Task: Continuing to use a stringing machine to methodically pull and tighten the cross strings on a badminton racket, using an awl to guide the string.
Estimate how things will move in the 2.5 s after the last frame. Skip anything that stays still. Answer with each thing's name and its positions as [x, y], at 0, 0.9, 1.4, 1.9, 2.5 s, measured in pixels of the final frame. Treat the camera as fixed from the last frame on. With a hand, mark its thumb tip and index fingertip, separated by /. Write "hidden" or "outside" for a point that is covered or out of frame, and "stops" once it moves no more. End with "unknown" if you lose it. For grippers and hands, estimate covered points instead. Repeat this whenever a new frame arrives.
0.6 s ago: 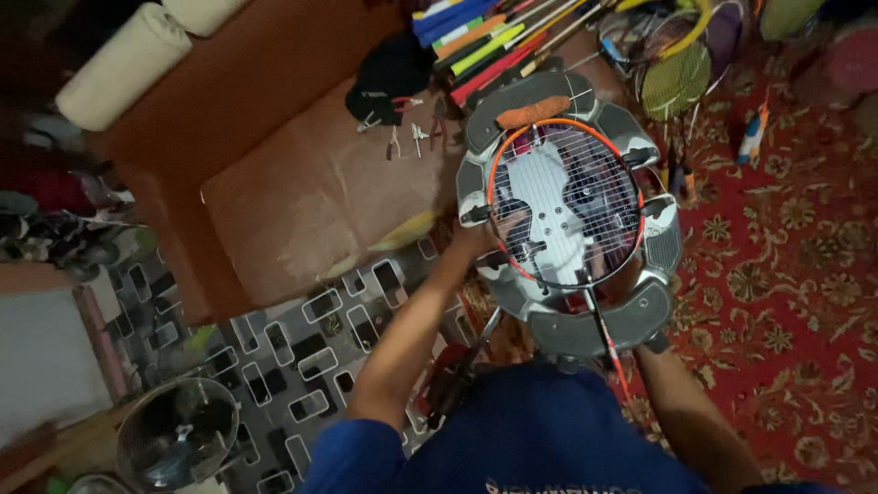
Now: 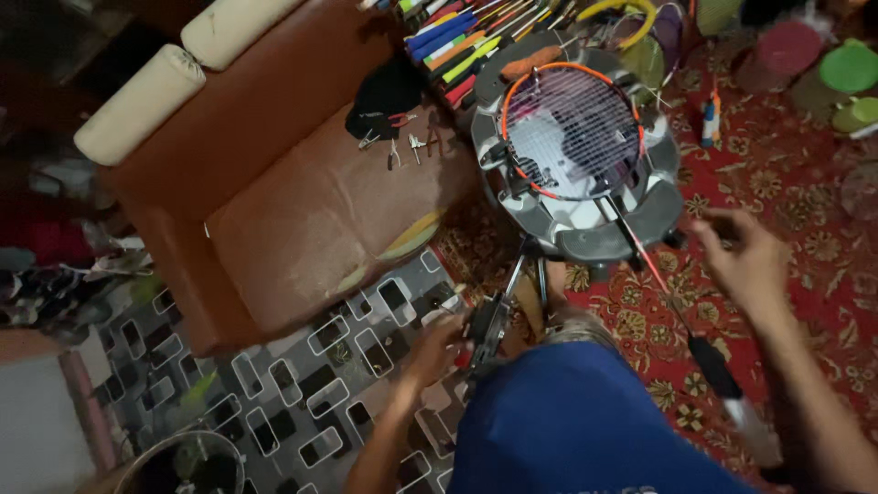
thin white racket string: hidden [478, 278] [580, 224] [581, 230] [570, 243]
left hand: [474, 351]/[472, 321] [470, 268]/[465, 262] [576, 226]/[567, 230] [582, 249]/[578, 257] [589, 269]/[592, 280]
right hand: [694, 236]/[700, 224] [659, 297]/[660, 287] [677, 296]/[669, 287] [621, 249]/[602, 228] [578, 252]/[569, 250]

